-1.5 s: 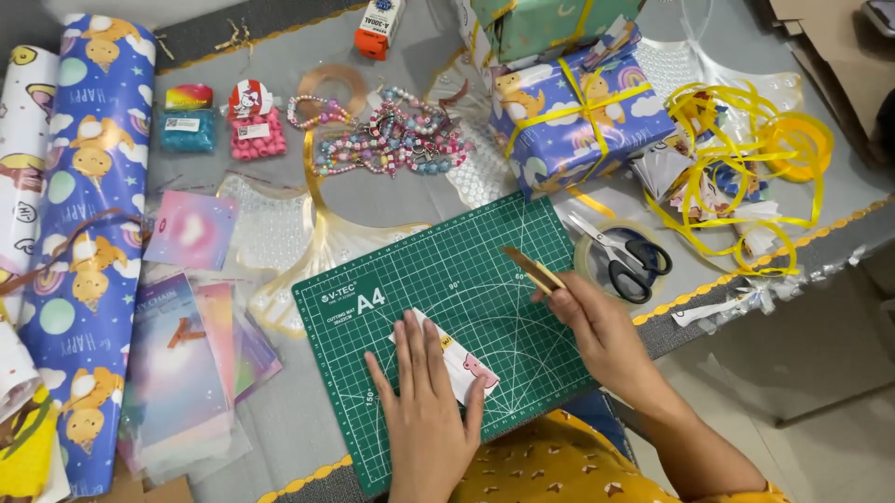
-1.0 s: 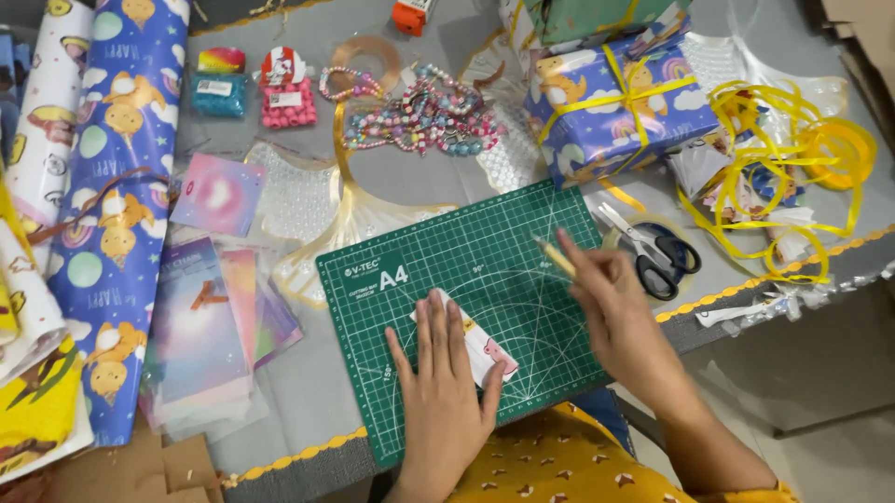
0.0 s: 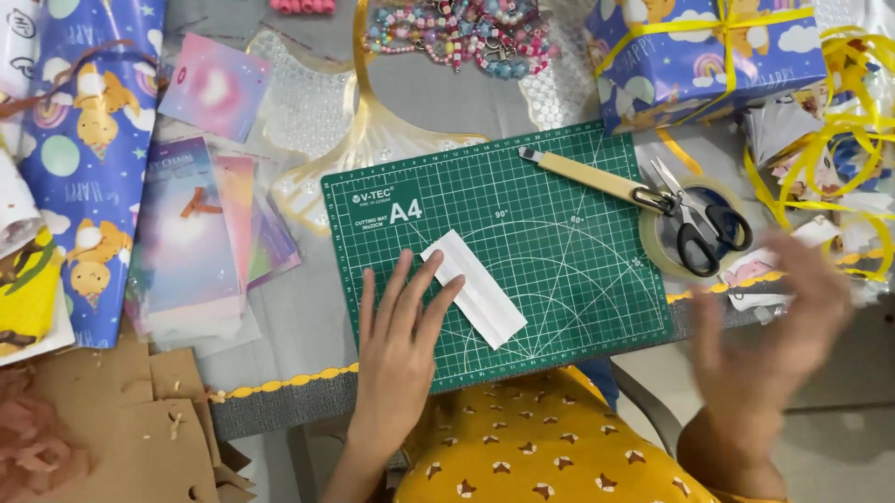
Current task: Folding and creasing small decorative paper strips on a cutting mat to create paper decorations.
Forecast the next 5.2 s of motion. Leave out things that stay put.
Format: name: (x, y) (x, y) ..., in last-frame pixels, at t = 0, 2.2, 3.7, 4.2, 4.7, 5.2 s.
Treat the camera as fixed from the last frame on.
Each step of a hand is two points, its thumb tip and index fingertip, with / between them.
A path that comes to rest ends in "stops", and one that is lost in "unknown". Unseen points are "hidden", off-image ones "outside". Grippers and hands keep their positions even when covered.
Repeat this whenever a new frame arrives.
cartoon-print paper strip: (474, 289) (544, 307) (502, 332) (506, 319) stops
left hand: (414, 313)/(459, 278) (498, 346)/(496, 336) (477, 326)/(448, 281) (497, 350)/(502, 323) (498, 344)/(493, 344) (491, 342)/(459, 342)
right hand: (699, 280)/(776, 246) (560, 299)/(544, 282) (530, 321)/(538, 282) (524, 321)/(527, 290) (525, 336)/(528, 330) (549, 330)/(559, 325)

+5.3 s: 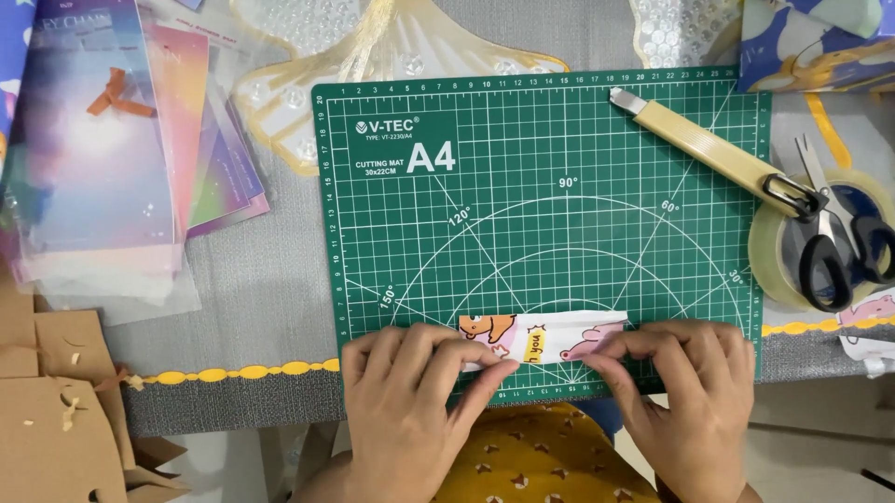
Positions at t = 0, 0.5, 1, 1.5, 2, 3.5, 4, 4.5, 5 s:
cartoon-print paper strip: (543, 338) (544, 335) (545, 335) (580, 328) (533, 343) (541, 325) (538, 329) stops
left hand: (517, 358)/(481, 357) (511, 357)/(472, 351) (506, 359)/(523, 342) (573, 447)/(490, 384) (561, 388)/(562, 368) (493, 338)/(465, 336) (458, 343)/(516, 338) (434, 361)/(517, 334) (365, 383)/(449, 338)
right hand: (583, 350)/(614, 348) (588, 354)/(613, 341) (597, 354)/(551, 349) (587, 382)/(600, 374) (592, 367)/(586, 375) (601, 347)/(614, 334) (636, 339)/(570, 335) (700, 341)/(605, 336) (702, 347)/(610, 336)

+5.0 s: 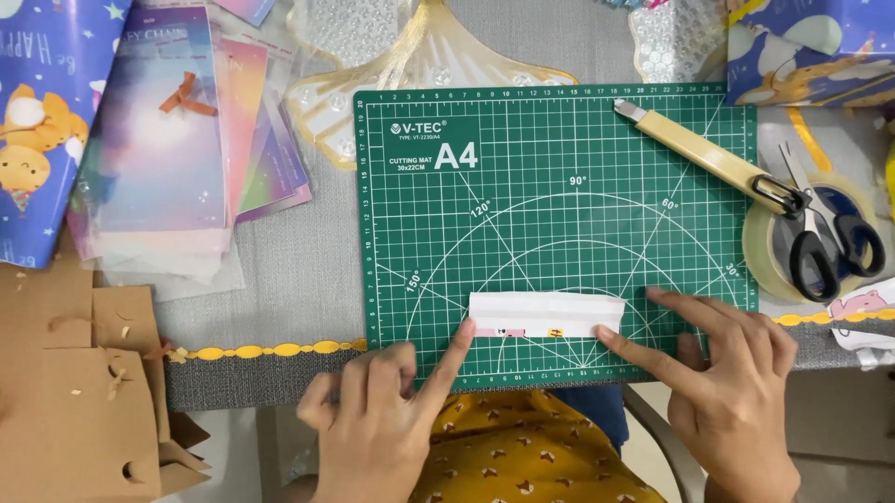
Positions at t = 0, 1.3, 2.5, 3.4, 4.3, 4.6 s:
left hand: (383, 361)/(462, 317) (553, 360)/(526, 317) (503, 344)/(495, 328) (497, 326)/(471, 307) (538, 340)/(514, 330) (528, 338)/(492, 326)
right hand: (695, 331)/(610, 321) (583, 332)/(610, 311) (603, 337)/(596, 327) (612, 336)/(630, 331) (561, 338)/(582, 331) (581, 332)/(597, 321)

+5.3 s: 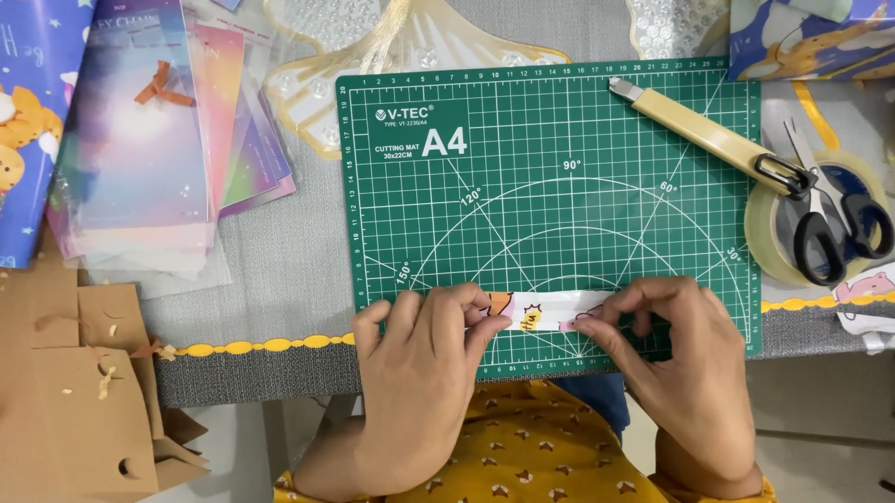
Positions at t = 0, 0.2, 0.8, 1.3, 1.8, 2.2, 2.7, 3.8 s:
cartoon-print paper strip: (545, 312) (543, 313) (539, 313) (537, 317) (539, 318) (539, 313) (543, 343) (549, 319)
left hand: (509, 315)/(472, 309) (508, 317)/(474, 310) (505, 338)/(530, 334) (510, 349)/(547, 330) (494, 355)/(520, 323) (438, 340)/(437, 329) (571, 381)/(541, 342) (524, 331)/(505, 326)
right hand: (581, 327)/(620, 314) (579, 330)/(616, 312) (594, 331)/(558, 327) (670, 347)/(612, 328) (614, 352)/(587, 347) (592, 349)/(600, 343) (581, 370)/(606, 354) (594, 344)/(620, 359)

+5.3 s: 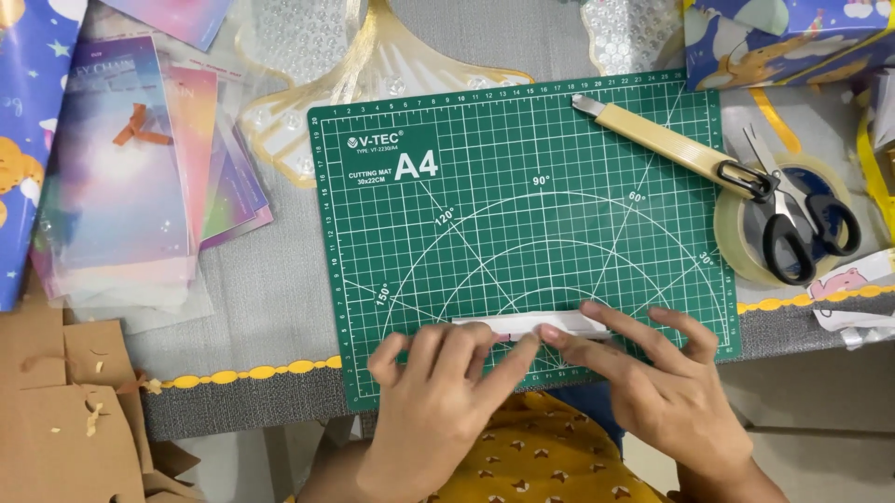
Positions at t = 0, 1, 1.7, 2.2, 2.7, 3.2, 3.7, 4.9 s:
cartoon-print paper strip: (533, 326) (526, 328) (522, 302) (520, 328) (521, 326) (525, 324) (521, 329) (518, 328)
left hand: (478, 338)/(531, 337) (423, 352)/(434, 326) (555, 361)/(513, 329) (515, 332)/(511, 337) (500, 343)/(497, 331) (498, 334)/(492, 329) (499, 343)/(510, 343) (495, 327)/(437, 340)
right hand: (600, 347)/(557, 344) (571, 352)/(594, 269) (574, 327)/(609, 289) (588, 361)/(638, 356) (570, 343)/(586, 325) (581, 343)/(620, 302) (537, 358)/(545, 337) (582, 338)/(628, 307)

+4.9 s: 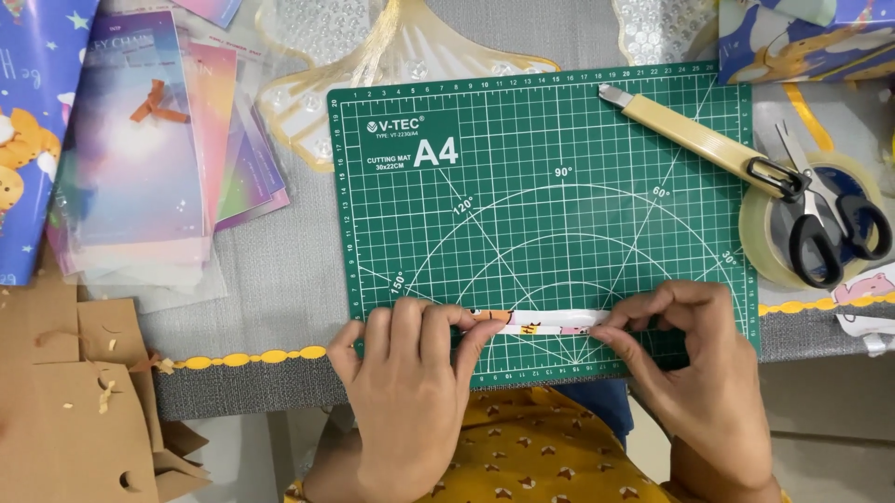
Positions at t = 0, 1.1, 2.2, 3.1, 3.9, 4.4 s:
cartoon-print paper strip: (536, 323) (539, 324) (540, 296) (549, 377) (539, 331) (534, 335)
left hand: (512, 322)/(453, 332) (535, 361)/(553, 336) (535, 362)/(520, 359) (541, 355)/(536, 340) (516, 343)/(523, 336) (513, 343)/(505, 338)
right hand: (600, 335)/(650, 306) (610, 349)/(582, 329) (576, 338)/(587, 307) (583, 428)/(573, 417) (562, 343)/(566, 332) (556, 342)/(566, 325)

